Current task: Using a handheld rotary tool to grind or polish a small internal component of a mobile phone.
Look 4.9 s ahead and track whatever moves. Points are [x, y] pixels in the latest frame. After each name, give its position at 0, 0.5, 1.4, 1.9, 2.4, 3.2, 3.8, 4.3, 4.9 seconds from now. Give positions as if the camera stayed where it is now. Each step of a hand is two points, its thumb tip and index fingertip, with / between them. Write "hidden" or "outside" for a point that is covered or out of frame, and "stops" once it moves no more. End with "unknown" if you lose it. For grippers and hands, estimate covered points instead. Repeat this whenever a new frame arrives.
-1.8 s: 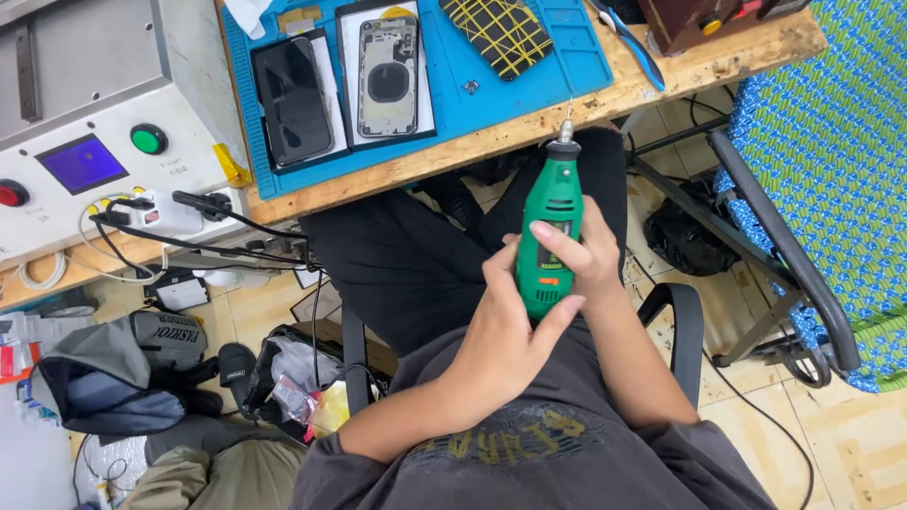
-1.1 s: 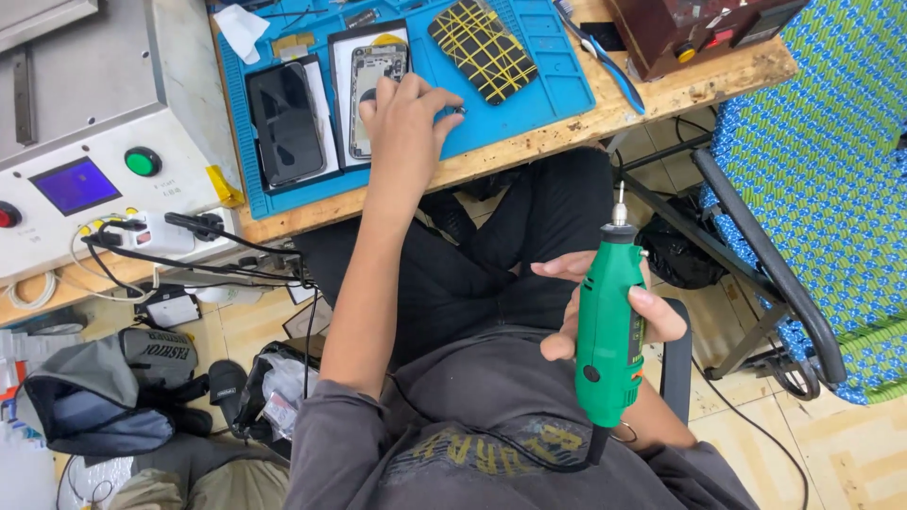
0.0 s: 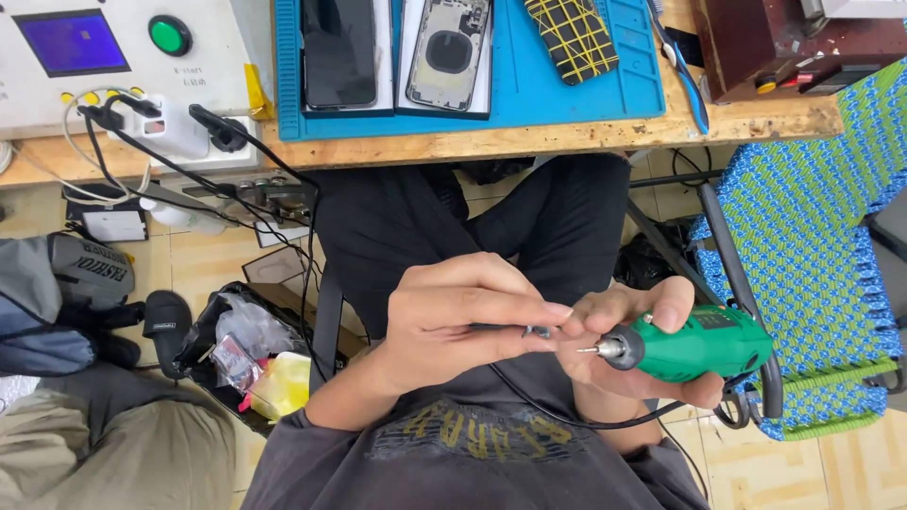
small metal phone component: [539, 333] [546, 347] [549, 348] [552, 349] [552, 353] [551, 358] stops
left hand: [549, 333]/[559, 308] [551, 350]/[558, 329] [549, 350]/[559, 325] [548, 355]/[559, 326] [552, 357]/[561, 330] [553, 371]/[565, 339] [555, 374]/[566, 341] stops
right hand: [717, 405]/[666, 331] [718, 407]/[668, 332] [708, 393]/[649, 332] stops

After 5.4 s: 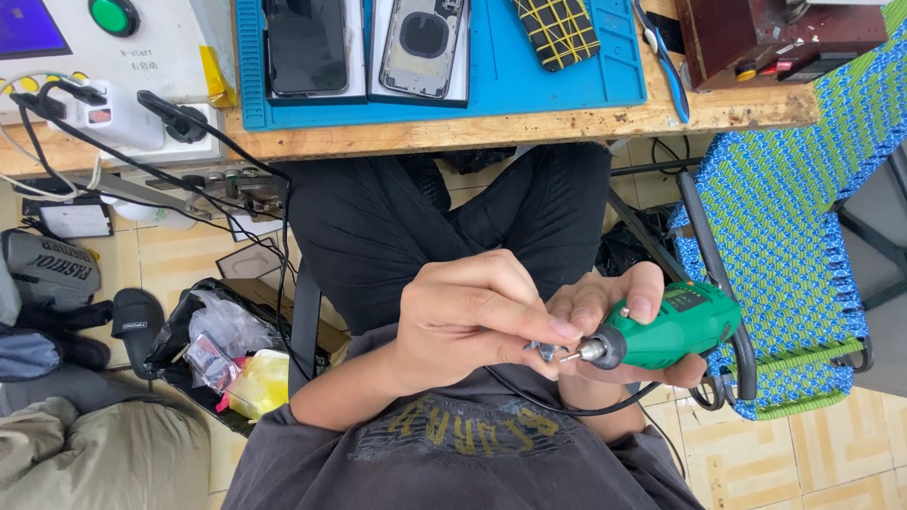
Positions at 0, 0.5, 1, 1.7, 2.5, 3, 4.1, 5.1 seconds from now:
small metal phone component: [546, 350] [547, 349] [545, 350] [547, 354] [551, 351] [551, 350] [558, 349] [564, 334]
left hand: [540, 365]/[560, 326] [545, 365]/[561, 325] [547, 367]/[558, 329] [549, 368]/[561, 327] [552, 370]/[564, 328] [552, 368]/[564, 326] [555, 365]/[564, 326] [564, 345]/[574, 309]

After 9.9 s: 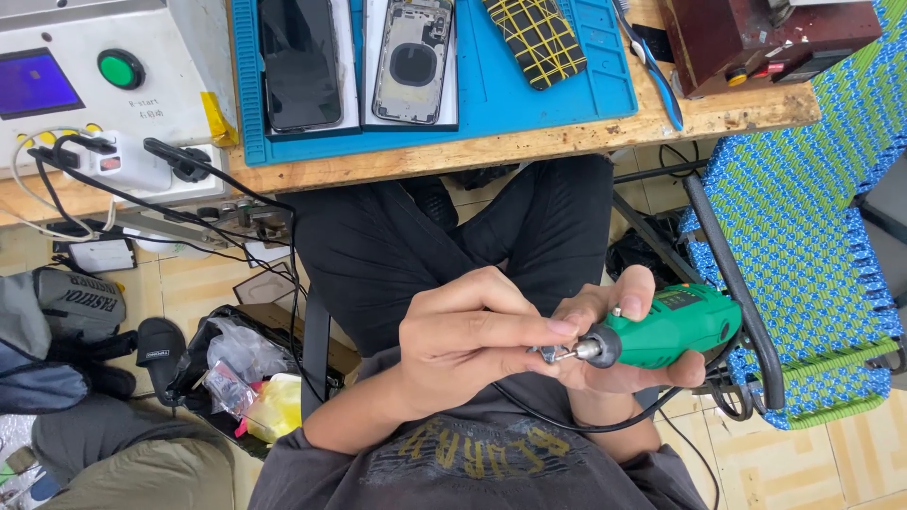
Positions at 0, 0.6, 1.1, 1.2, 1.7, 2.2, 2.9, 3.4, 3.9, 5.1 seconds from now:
left hand: [546, 362]/[555, 329] [547, 365]/[556, 334] [549, 372]/[556, 341] [546, 373]/[553, 342] [548, 362]/[551, 320] [542, 349]/[546, 313] [542, 346]/[551, 312] [545, 351]/[550, 316] [542, 349]/[548, 321] [545, 355]/[559, 327]

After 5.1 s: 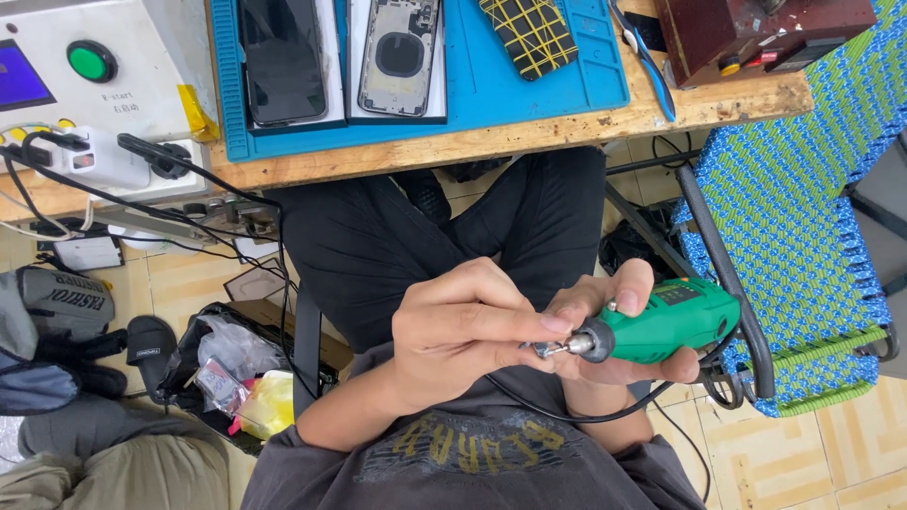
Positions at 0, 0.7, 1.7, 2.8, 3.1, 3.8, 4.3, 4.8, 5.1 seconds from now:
small metal phone component: [540, 348] [538, 354] [538, 352] [530, 358] [533, 358] [529, 355] [529, 356] [527, 349] [522, 341]
left hand: [535, 355]/[549, 326] [540, 369]/[550, 336] [536, 366]/[547, 329] [528, 367]/[543, 338] [531, 365]/[545, 335] [530, 369]/[543, 336] [528, 367]/[541, 337] [536, 369]/[540, 326] [528, 350]/[530, 314]

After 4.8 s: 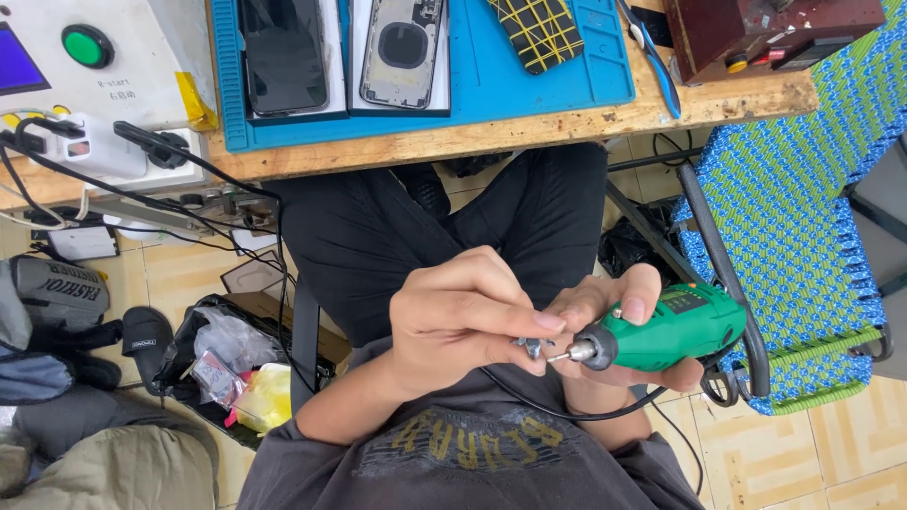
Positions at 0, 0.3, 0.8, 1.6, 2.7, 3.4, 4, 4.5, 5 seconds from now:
left hand: [542, 366]/[547, 323] [533, 347]/[538, 310] [531, 343]/[546, 314] [528, 343]/[543, 312] [527, 342]/[542, 316] [527, 344]/[538, 308] [532, 341]/[536, 301] stops

